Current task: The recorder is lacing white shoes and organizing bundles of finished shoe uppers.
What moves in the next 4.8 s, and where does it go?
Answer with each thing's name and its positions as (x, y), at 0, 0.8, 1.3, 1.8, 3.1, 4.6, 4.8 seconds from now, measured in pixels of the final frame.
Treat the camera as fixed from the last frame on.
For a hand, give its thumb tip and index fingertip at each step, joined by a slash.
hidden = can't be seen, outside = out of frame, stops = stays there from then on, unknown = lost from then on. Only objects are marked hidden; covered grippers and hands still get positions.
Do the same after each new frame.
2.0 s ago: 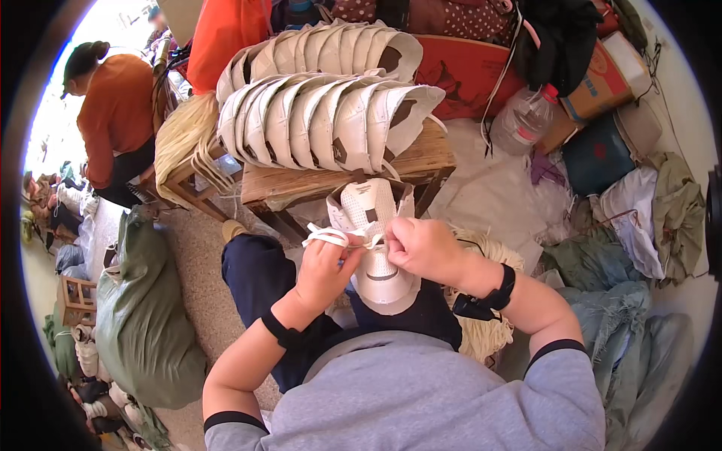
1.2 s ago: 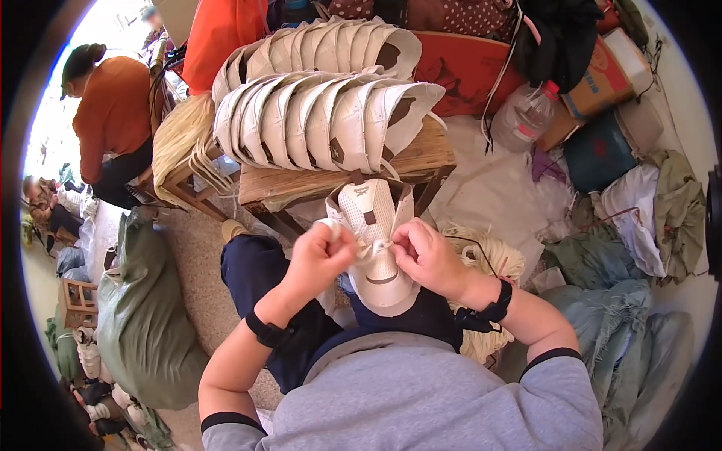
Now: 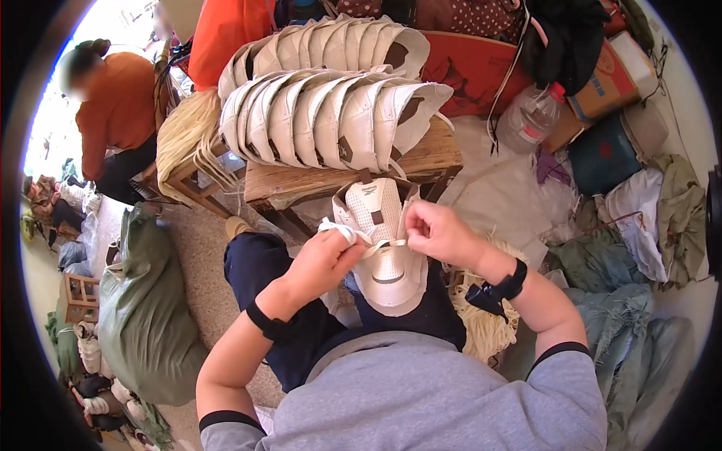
white shoelace: (368, 242) (367, 206) (320, 175) (381, 235) (381, 239) (393, 230) (408, 222)
left hand: (361, 252)/(358, 251) (266, 94)/(297, 187) (169, 123)/(201, 142) (147, 208)/(154, 200) (353, 243)/(355, 255) (383, 217)/(371, 225) (411, 225)/(402, 229)
right hand: (411, 240)/(414, 231) (399, 258)/(396, 249) (401, 159)/(389, 162) (563, 173)/(557, 160) (407, 231)/(414, 228) (415, 236)/(413, 225) (412, 222)/(413, 215)

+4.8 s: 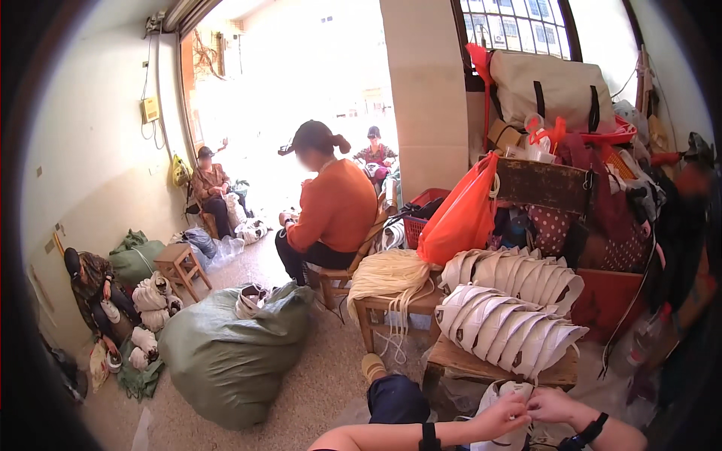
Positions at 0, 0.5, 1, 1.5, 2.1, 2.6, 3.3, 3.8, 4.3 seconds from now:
white shoe upper: (503, 428) (504, 429) (502, 432) (504, 424) (513, 420) (502, 422) (522, 417) (507, 420) (508, 420)
white shoelace: (522, 415) (520, 415) (525, 417) (510, 411) (518, 408) (534, 375) (548, 345) (503, 407) (496, 406)
left hand: (527, 415)/(519, 417) (516, 414)/(517, 410) (520, 422)/(521, 419) (504, 411)/(506, 402) (475, 431)/(475, 424) (486, 412)/(484, 408) (489, 380)/(497, 388) (425, 346)/(435, 352) (405, 332)/(419, 335)
right hand: (524, 417)/(525, 412) (523, 407)/(526, 406) (529, 399)/(528, 403) (525, 396)/(518, 399) (548, 346)/(545, 341) unknown

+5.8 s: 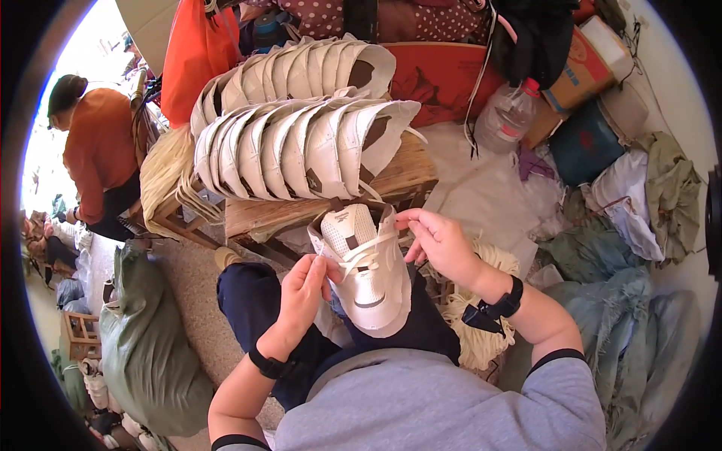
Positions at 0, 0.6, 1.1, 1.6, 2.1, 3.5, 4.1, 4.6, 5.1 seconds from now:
left hand: (319, 258)/(334, 268) (331, 263)/(337, 281) (325, 258)/(325, 240) (335, 247)/(329, 252) (305, 222)/(311, 242) (340, 218)/(343, 215) (342, 258)/(339, 245) (348, 260)/(340, 242) (347, 255)/(341, 243)
right hand: (412, 225)/(403, 225) (387, 263)/(395, 256) (439, 225)/(439, 222) (541, 193)/(537, 189) (404, 242)/(398, 242) (386, 234)/(383, 217) (374, 240)/(372, 233) (370, 246)/(368, 238) (364, 242)/(361, 227)

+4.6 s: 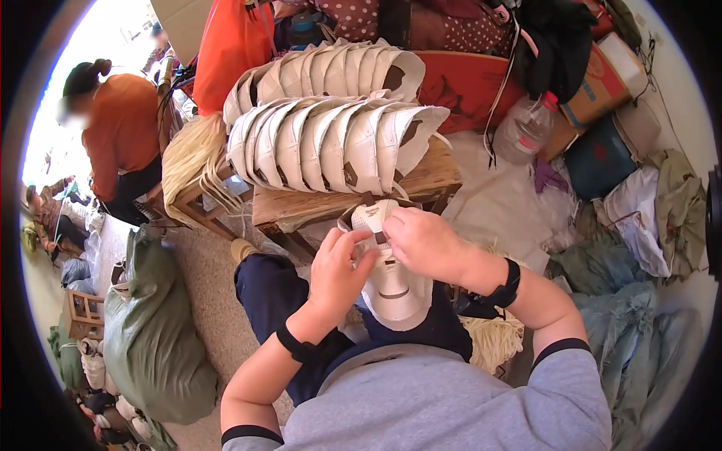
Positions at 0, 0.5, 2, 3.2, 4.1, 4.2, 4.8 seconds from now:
left hand: (374, 254)/(367, 237) (372, 249)/(367, 238) (361, 253)/(361, 250) (368, 241)/(364, 235) (351, 244)/(350, 241) (298, 230)/(298, 230) (356, 271)/(358, 260)
right hand: (396, 242)/(395, 234) (390, 238)/(388, 223) (381, 310)/(377, 303) (395, 240)/(396, 232) (407, 219)/(412, 215) (450, 185)/(458, 184) (414, 220)/(414, 209)

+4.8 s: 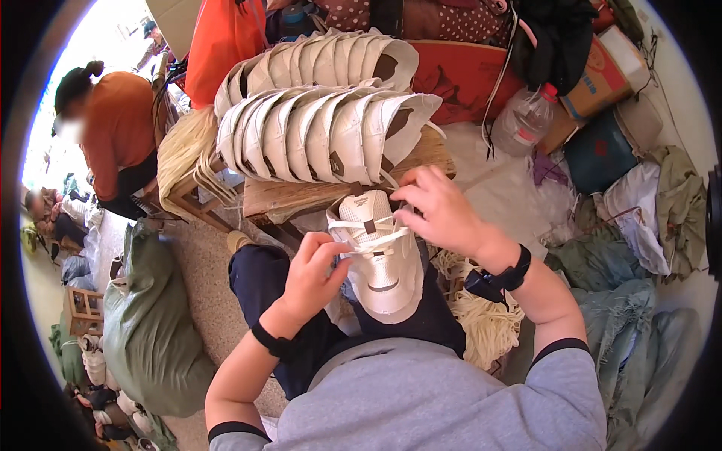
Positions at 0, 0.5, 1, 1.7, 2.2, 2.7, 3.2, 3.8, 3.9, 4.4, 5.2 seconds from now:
left hand: (346, 262)/(347, 251) (347, 244)/(342, 238) (341, 231)/(333, 227) (317, 238)/(318, 233) (343, 277)/(339, 279) (313, 251)/(306, 256) (287, 235)/(297, 225) (191, 242)/(190, 233) (211, 234)/(208, 222) (324, 234)/(326, 234) (334, 238)/(324, 239)
right hand: (404, 211)/(404, 199) (438, 198)/(442, 193) (397, 223)/(394, 213) (386, 225)/(396, 220) (422, 193)/(424, 178) (393, 213)/(396, 208) (450, 206)/(453, 206) (508, 203)/(504, 196) (481, 203)/(475, 191) (409, 221)/(412, 224) (416, 224)/(414, 220)

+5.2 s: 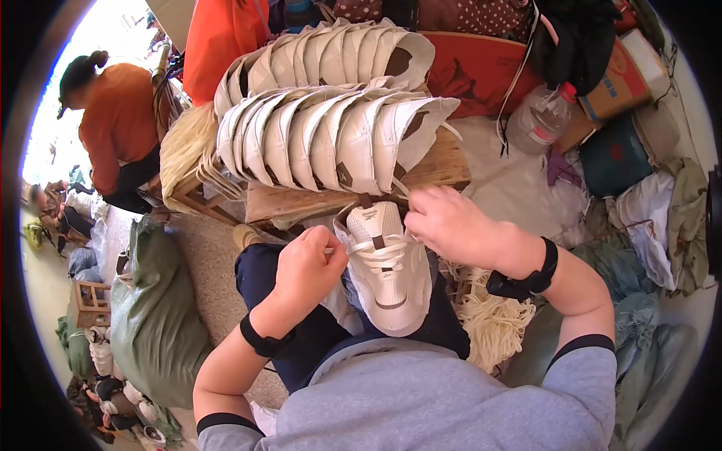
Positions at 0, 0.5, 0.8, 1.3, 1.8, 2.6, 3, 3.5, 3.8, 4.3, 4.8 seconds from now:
left hand: (341, 248)/(331, 249) (349, 235)/(347, 219) (352, 246)/(347, 238) (358, 218)/(365, 226) (358, 227)/(362, 217) (306, 221)/(325, 223) (299, 234)/(312, 249) (336, 250)/(332, 263) (337, 247)/(329, 261) (347, 238)/(342, 256) (342, 241)/(342, 227)
right hand: (427, 236)/(425, 232) (420, 242)/(417, 222) (419, 242)/(420, 223) (394, 231)/(403, 232) (375, 197)/(371, 207) (443, 209)/(431, 203) (427, 234)/(429, 222) (419, 225)/(416, 212) (425, 228)/(419, 217) (423, 220)/(420, 209) (410, 225)/(418, 220)

